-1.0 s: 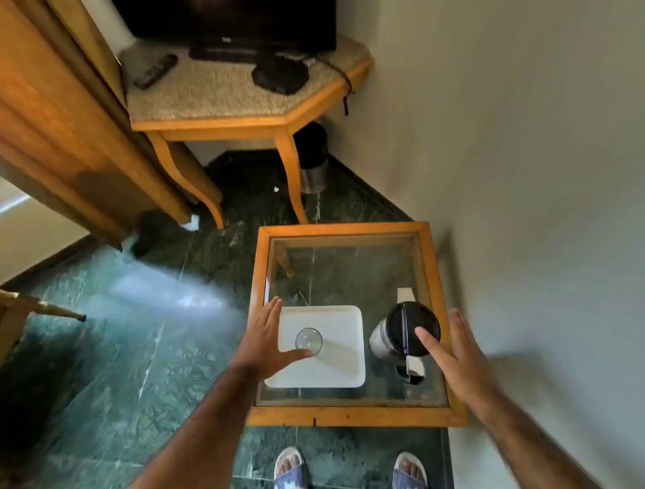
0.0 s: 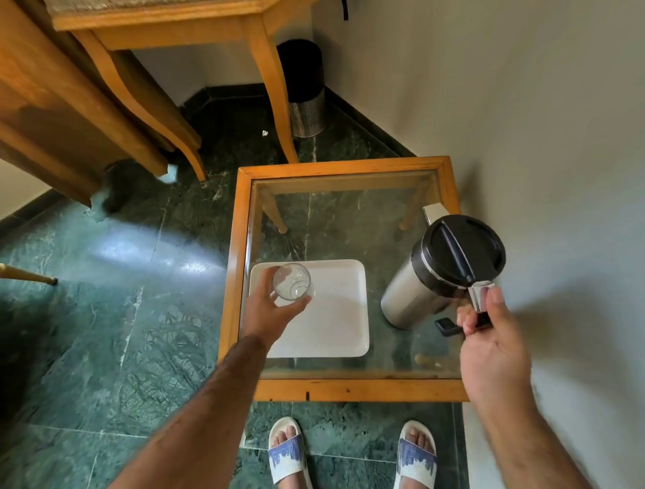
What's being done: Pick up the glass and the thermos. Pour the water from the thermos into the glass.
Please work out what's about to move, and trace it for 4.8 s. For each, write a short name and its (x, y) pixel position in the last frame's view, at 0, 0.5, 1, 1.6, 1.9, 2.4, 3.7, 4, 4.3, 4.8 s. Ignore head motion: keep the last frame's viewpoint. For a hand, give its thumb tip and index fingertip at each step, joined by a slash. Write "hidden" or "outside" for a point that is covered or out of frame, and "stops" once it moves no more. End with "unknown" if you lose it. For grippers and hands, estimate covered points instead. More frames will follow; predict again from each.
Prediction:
clear drinking glass: (291, 283) (269, 234) hidden hidden hidden hidden hidden hidden hidden hidden
steel thermos with black lid: (438, 274) (467, 248) hidden hidden hidden hidden hidden hidden hidden hidden
left hand: (311, 300)/(291, 274) (292, 256)/(267, 220) unknown
right hand: (490, 291)/(471, 301) (576, 203)/(571, 264) unknown

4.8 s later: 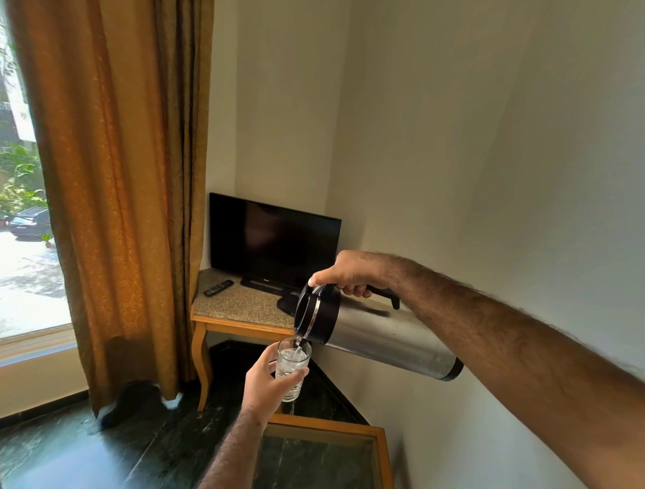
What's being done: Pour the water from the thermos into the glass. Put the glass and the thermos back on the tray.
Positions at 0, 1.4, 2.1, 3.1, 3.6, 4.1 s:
clear drinking glass: (292, 370) (295, 360) (289, 380) outside outside outside
steel thermos with black lid: (376, 335) (371, 343) (351, 371) outside outside outside
left hand: (308, 372)/(292, 347) (311, 364)/(294, 338) (304, 392)/(283, 367) outside outside outside
right hand: (311, 281)/(338, 286) (319, 282)/(346, 296) (377, 328)/(374, 348) outside outside outside

